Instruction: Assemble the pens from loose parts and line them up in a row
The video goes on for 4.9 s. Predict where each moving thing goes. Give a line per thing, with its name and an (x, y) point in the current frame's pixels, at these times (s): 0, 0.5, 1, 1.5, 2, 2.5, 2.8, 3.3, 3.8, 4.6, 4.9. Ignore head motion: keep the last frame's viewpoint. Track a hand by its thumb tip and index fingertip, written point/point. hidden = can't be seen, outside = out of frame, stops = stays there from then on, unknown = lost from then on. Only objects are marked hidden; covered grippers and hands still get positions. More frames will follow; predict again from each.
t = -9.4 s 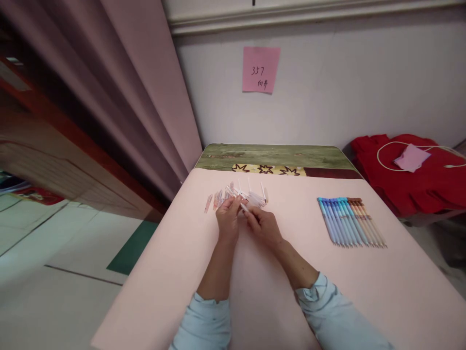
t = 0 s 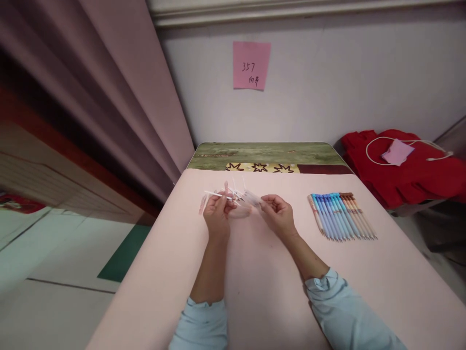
white ink refill: (219, 195) (229, 196) (231, 197) (204, 200) (208, 200) (209, 199) (209, 199) (209, 200) (209, 199) (228, 198) (230, 199)
left hand: (225, 196)/(222, 196) (236, 198)/(234, 199) (238, 198)/(237, 200) (215, 196)/(213, 200) (214, 197)/(212, 202) (215, 197)/(213, 202) (215, 197)/(214, 203) (215, 197)/(213, 202) (215, 197)/(213, 202) (236, 197)/(235, 199) (239, 197)/(237, 200)
right hand: (262, 203)/(263, 200) (258, 207)/(258, 204) (258, 207)/(258, 204) (266, 200)/(265, 199) (260, 208)/(257, 206) stops

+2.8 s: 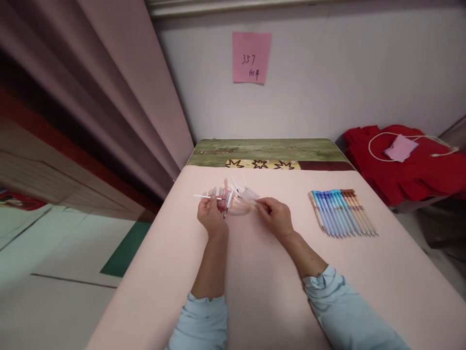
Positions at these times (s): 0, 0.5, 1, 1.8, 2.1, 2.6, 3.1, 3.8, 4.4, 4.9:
white ink refill: (209, 196) (209, 197) (209, 196) (227, 194) (230, 196) (238, 196) (248, 193) (268, 192) (264, 186) (266, 187)
translucent lower pen barrel: (251, 200) (253, 201) (255, 199) (257, 202) (256, 202) (256, 204) (257, 203) (266, 202) (260, 202) (261, 202)
left hand: (215, 194)/(213, 200) (214, 194)/(213, 199) (215, 194)/(213, 199) (236, 194)/(235, 196) (239, 194)/(237, 196) (245, 197)/(245, 198) (235, 194)/(237, 193) (193, 200)/(191, 199) (209, 203)/(207, 204) (205, 203)/(206, 204)
right hand: (259, 206)/(257, 204) (260, 205)/(258, 202) (263, 202)/(261, 200) (258, 204)/(258, 201) (258, 204)/(257, 201) (254, 207)/(255, 204) (258, 204)/(258, 202) (267, 197)/(268, 195) (259, 201)/(260, 201) (262, 200)/(258, 198)

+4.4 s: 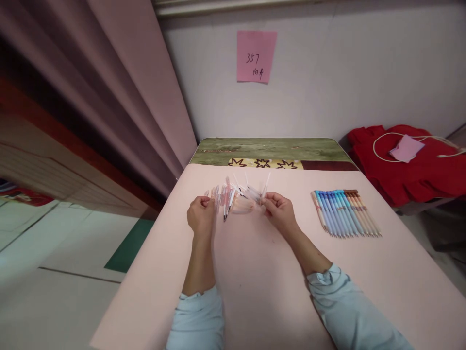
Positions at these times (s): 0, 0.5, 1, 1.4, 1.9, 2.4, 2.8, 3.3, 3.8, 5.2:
white ink refill: (267, 185) (268, 186) (268, 186) (266, 186) (263, 186) (263, 186) (263, 187) (257, 189) (249, 193) (246, 196)
translucent lower pen barrel: (263, 200) (264, 200) (263, 200) (263, 201) (260, 201) (261, 201) (261, 201) (259, 202) (254, 206) (259, 203)
peach upper pen barrel with clip: (212, 194) (212, 194) (212, 194) (212, 194) (212, 194) (212, 194) (213, 196) (212, 184) (217, 181) (231, 186)
left hand: (212, 201)/(210, 202) (208, 201)/(209, 202) (191, 197)/(192, 197) unknown
right hand: (262, 200)/(262, 200) (265, 198)/(260, 197) (264, 199)/(261, 198) (263, 200)/(260, 199) (262, 202)/(258, 202) (261, 202)/(259, 203) (261, 202)/(259, 203) (260, 206)/(255, 205) (256, 212)/(251, 209) (257, 204)/(258, 204)

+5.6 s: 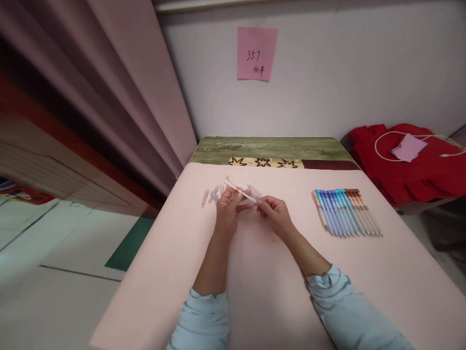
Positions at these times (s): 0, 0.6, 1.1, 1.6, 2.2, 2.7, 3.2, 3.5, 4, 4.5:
peach upper pen barrel with clip: (230, 185) (230, 186) (231, 185) (232, 185) (230, 187) (233, 187) (234, 186) (235, 187) stops

